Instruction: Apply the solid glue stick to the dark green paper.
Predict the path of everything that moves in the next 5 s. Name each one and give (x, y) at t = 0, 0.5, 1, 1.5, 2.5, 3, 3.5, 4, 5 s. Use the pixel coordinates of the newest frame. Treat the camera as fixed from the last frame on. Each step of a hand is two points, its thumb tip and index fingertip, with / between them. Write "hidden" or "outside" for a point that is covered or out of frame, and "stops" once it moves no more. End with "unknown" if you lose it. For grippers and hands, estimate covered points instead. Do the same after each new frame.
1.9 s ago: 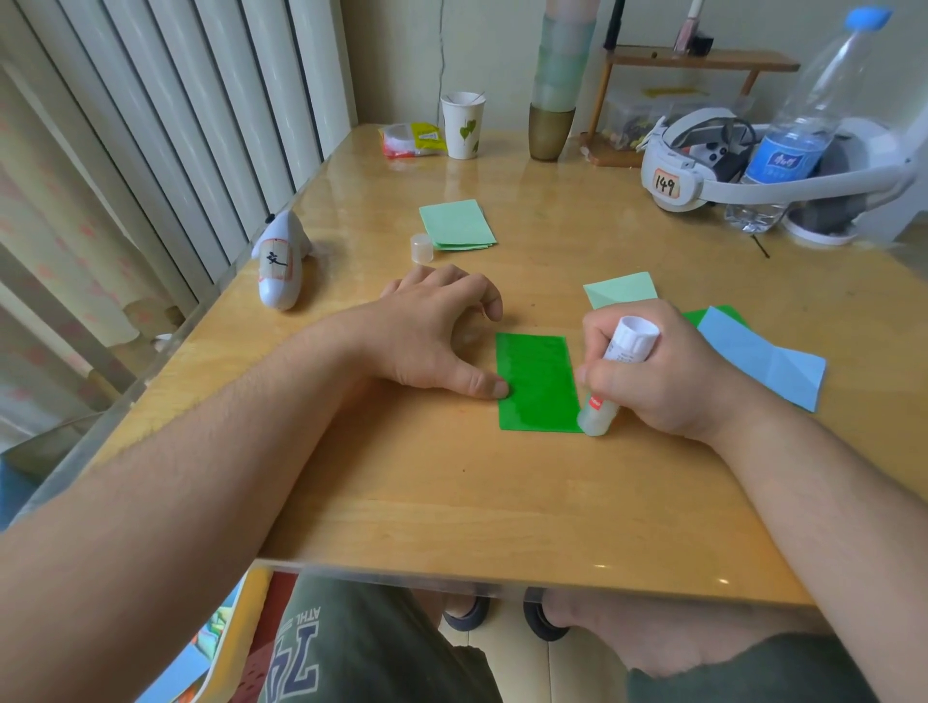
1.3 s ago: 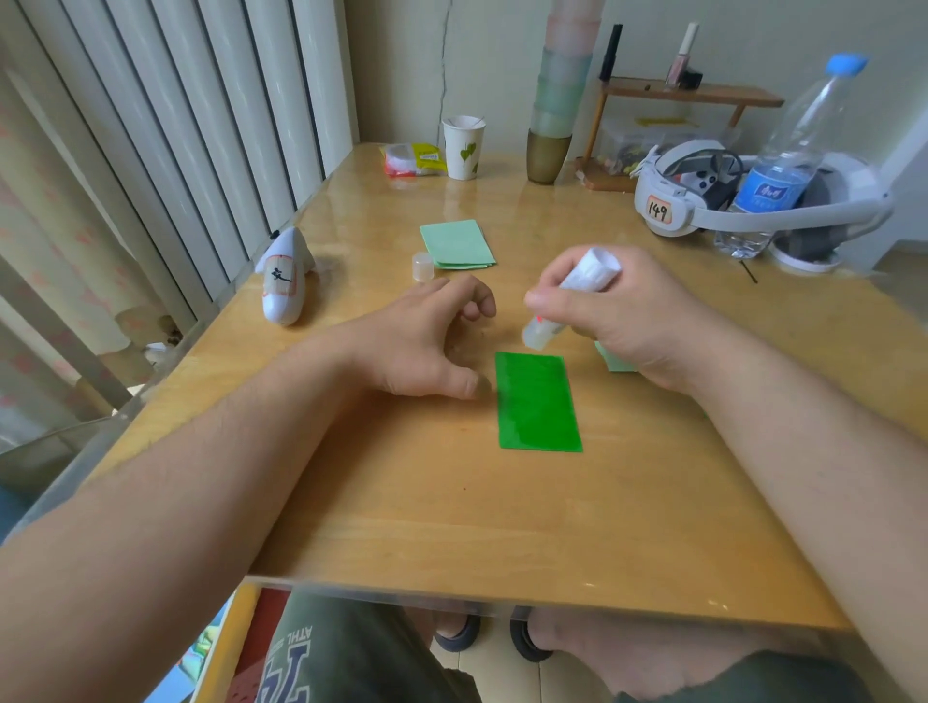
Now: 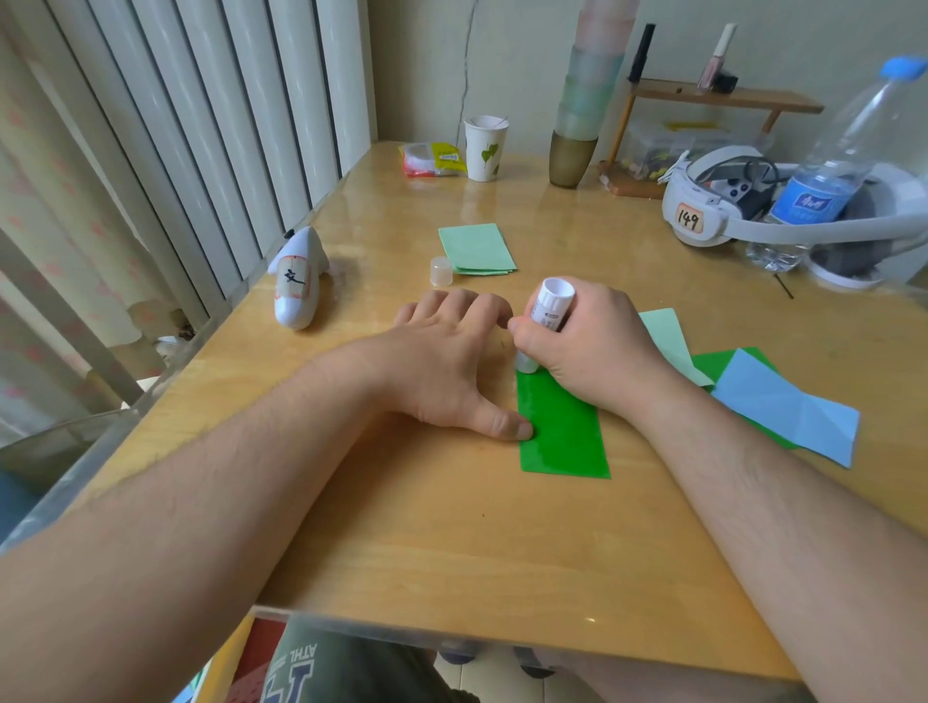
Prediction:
white glue stick: (544, 322) (558, 337) (562, 320) (554, 359) (556, 353) (550, 395) (590, 382) (571, 405) (552, 426)
left hand: (528, 433)/(509, 327) (528, 433)/(508, 332) (527, 433)/(510, 331) (498, 419)/(504, 329) (505, 352)/(497, 320) (513, 384)/(501, 328) (521, 408)/(504, 333) (523, 396)/(506, 334) (513, 408)/(506, 336)
right hand: (512, 317)/(537, 328) (526, 333)/(547, 346) (528, 315)/(553, 328) (518, 363)/(541, 370) (516, 354)/(540, 363) (515, 407)/(533, 404) (551, 382)/(563, 385) (533, 408)/(551, 411) (511, 435)/(531, 435)

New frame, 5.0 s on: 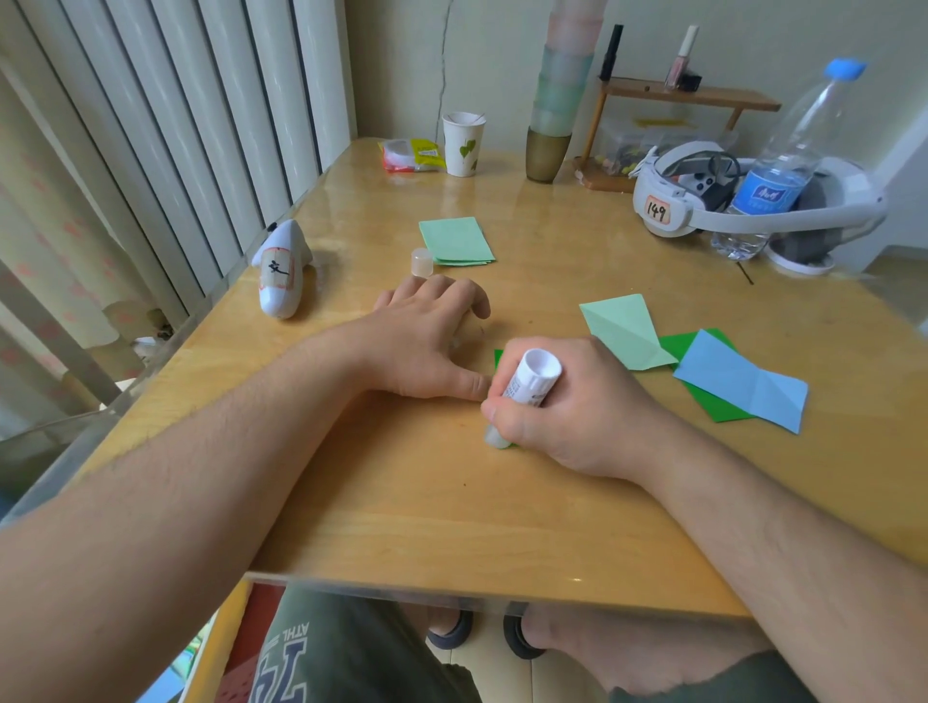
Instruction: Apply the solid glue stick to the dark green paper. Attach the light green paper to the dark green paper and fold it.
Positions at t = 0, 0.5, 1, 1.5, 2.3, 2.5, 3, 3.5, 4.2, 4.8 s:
white glue stick: (523, 393) (536, 380) (646, 308) (612, 311) (447, 242) (412, 250) (404, 263) stops
light green paper: (626, 330) (626, 330) (626, 330) (626, 330) (626, 330) (626, 330) (645, 320) (658, 313) (595, 285) (572, 352)
left hand: (491, 387)/(484, 321) (498, 388)/(482, 321) (503, 390)/(485, 321) (502, 390)/(485, 319) (469, 238)/(470, 250) (435, 258)/(419, 265) (451, 270)/(407, 216) (512, 307)/(513, 271) (541, 349)/(544, 305) (516, 401)/(535, 350)
right hand: (489, 409)/(508, 409) (501, 391)/(524, 394) (612, 295)/(629, 313) (579, 306)/(591, 313) (465, 291)/(479, 215) (518, 297)/(514, 257) (545, 300)/(533, 283) (613, 315)/(609, 266) (557, 340)/(541, 271) (555, 408)/(554, 380)

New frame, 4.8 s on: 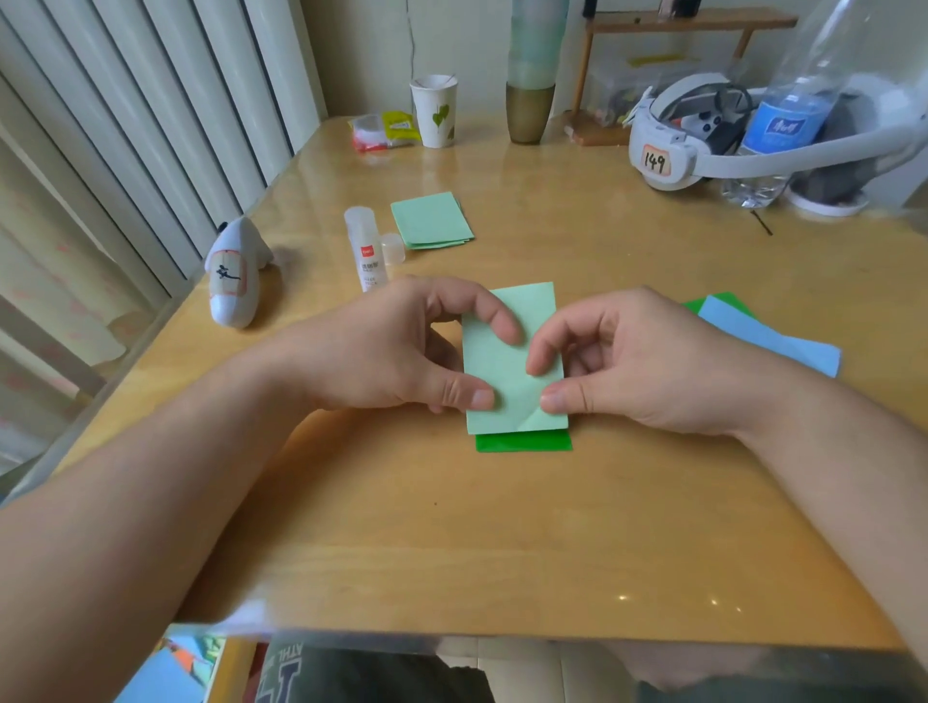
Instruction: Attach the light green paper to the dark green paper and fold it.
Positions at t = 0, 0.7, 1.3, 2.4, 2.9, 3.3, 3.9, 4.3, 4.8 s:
light green paper: (515, 359) (519, 377) (518, 380) (519, 382) (518, 382) (516, 383) stops
left hand: (491, 403)/(510, 340) (497, 418)/(516, 350) (495, 420)/(511, 341) (502, 440)/(515, 348) (501, 445)/(512, 350) (502, 443)/(531, 316) (497, 445)/(501, 378) (495, 429)/(473, 380) (509, 411)/(499, 364)
right hand: (537, 405)/(533, 374) (545, 419)/(529, 372) (539, 428)/(524, 366) (537, 435)/(519, 377) (515, 439)/(527, 374) (525, 455)/(526, 361) (508, 430)/(507, 340) (525, 428)/(528, 351) (504, 413)/(539, 375)

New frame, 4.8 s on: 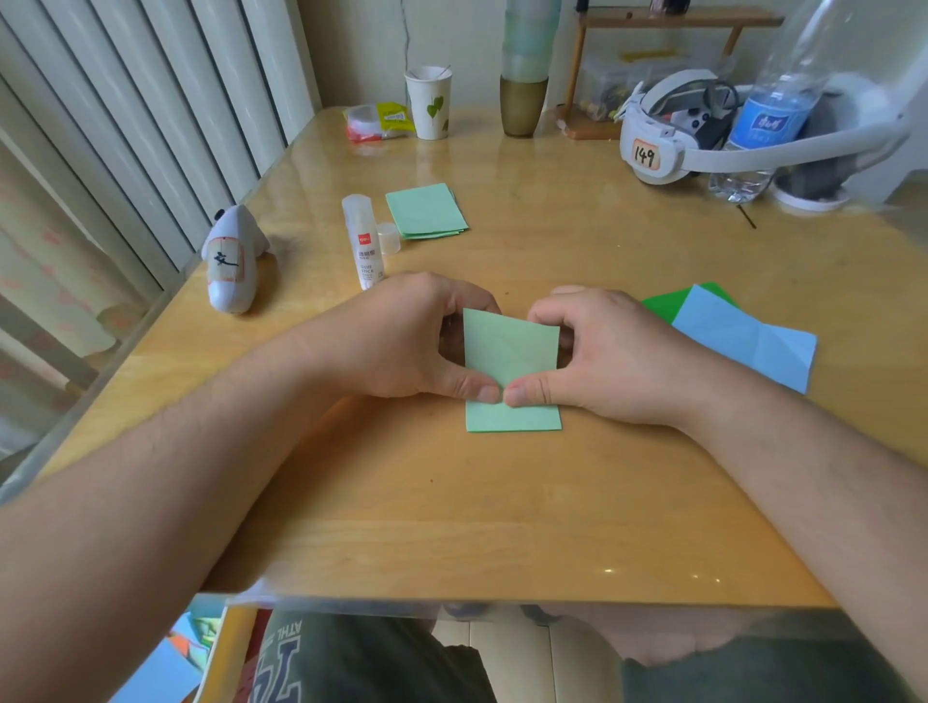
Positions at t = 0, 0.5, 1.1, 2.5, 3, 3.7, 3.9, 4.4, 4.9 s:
left hand: (502, 394)/(493, 349) (507, 388)/(504, 347) (493, 377)/(494, 342) (488, 345)/(492, 325) (499, 338)/(495, 324) (487, 329)/(475, 323) (500, 325)/(487, 318) (502, 318)/(488, 315) (488, 312)/(486, 295)
right hand: (497, 396)/(531, 360) (499, 385)/(534, 359) (511, 379)/(544, 358) (517, 351)/(541, 327) (505, 343)/(536, 332) (511, 335)/(538, 327) (500, 329)/(525, 318) (503, 319)/(536, 320) (523, 315)/(543, 310)

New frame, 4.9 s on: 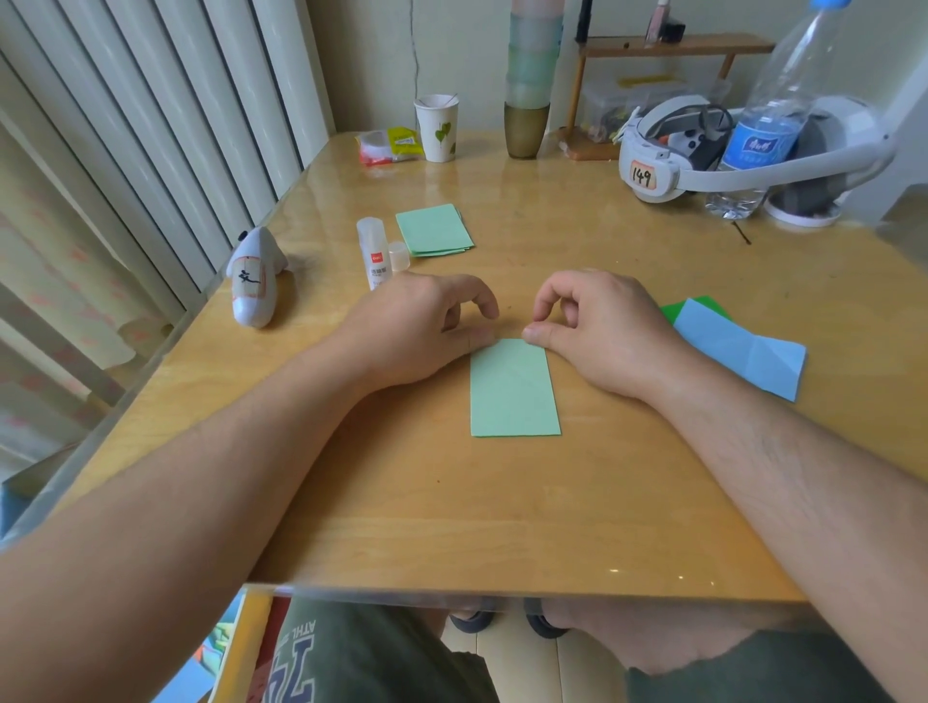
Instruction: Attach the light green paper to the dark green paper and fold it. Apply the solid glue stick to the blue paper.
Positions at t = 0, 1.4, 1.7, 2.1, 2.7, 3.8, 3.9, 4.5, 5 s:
light green paper: (513, 387) (512, 387) (512, 388) (512, 390) (514, 395) (524, 263) (524, 264) (516, 225) (433, 207)
left hand: (492, 325)/(490, 308) (505, 364)/(504, 322) (513, 351)/(513, 323) (493, 333)/(533, 322) (511, 343)/(529, 339) (520, 299)/(525, 277) (517, 294)/(526, 287) (508, 276)/(493, 294) (474, 273)/(463, 297)
right hand: (524, 327)/(543, 322) (611, 223)/(575, 248) (608, 226)/(561, 237) (580, 238)/(560, 249) (549, 267)/(542, 280) (550, 262)/(564, 298) (551, 259)/(556, 292) (545, 250)/(548, 258) (461, 206)/(470, 207)

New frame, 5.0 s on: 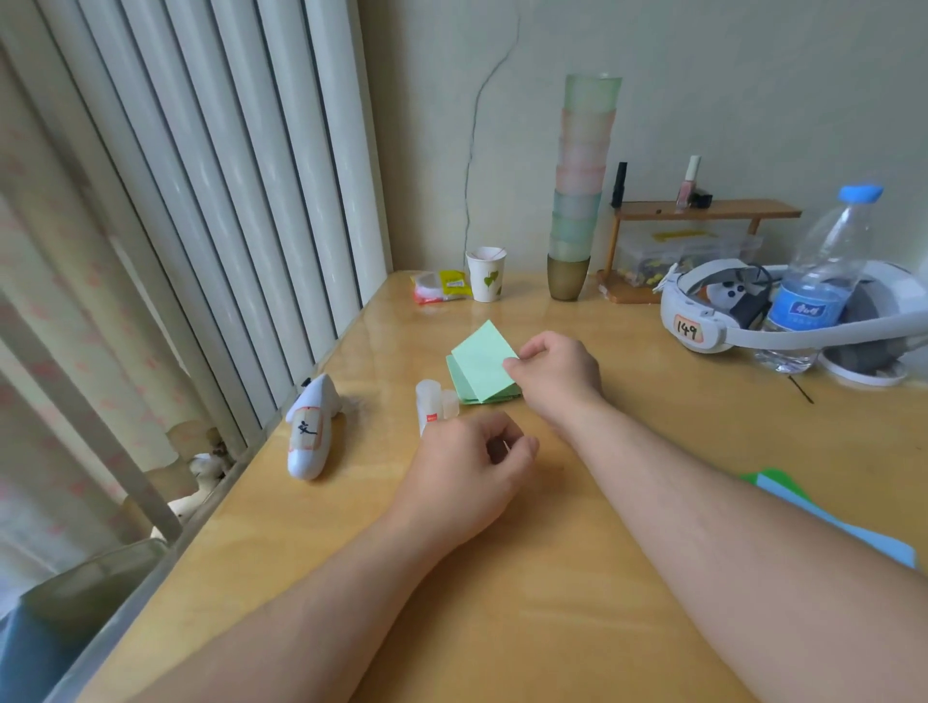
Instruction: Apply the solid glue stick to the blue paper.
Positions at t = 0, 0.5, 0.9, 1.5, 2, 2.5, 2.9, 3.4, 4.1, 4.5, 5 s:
white glue stick: (429, 410) (429, 410) (429, 410) (429, 410) (429, 410) (429, 410) (429, 410) (429, 410) (444, 407) (572, 419) (660, 429)
light green paper: (484, 359) (476, 379) stops
blue paper: (838, 523) (838, 523) (838, 523) (852, 551) (768, 488) (636, 560) (629, 559) stops
left hand: (527, 437)/(516, 462) (536, 455)/(523, 476) (607, 507)/(583, 496) (813, 556)/(747, 459) (655, 394)/(674, 421) (593, 518)/(612, 499) (594, 528)/(590, 508) (609, 523)/(601, 487) (480, 428)/(444, 416) (589, 440)/(589, 426) (619, 482)/(599, 408)
right hand: (510, 358)/(520, 359) (506, 374)/(517, 387) (762, 445)/(771, 459) (849, 533)/(876, 531) (750, 450)/(787, 457) (621, 480)/(636, 482) (599, 514)/(599, 468) (598, 507)/(600, 486) (604, 511)/(607, 488) (634, 420)/(586, 427) (678, 418)/(657, 418)

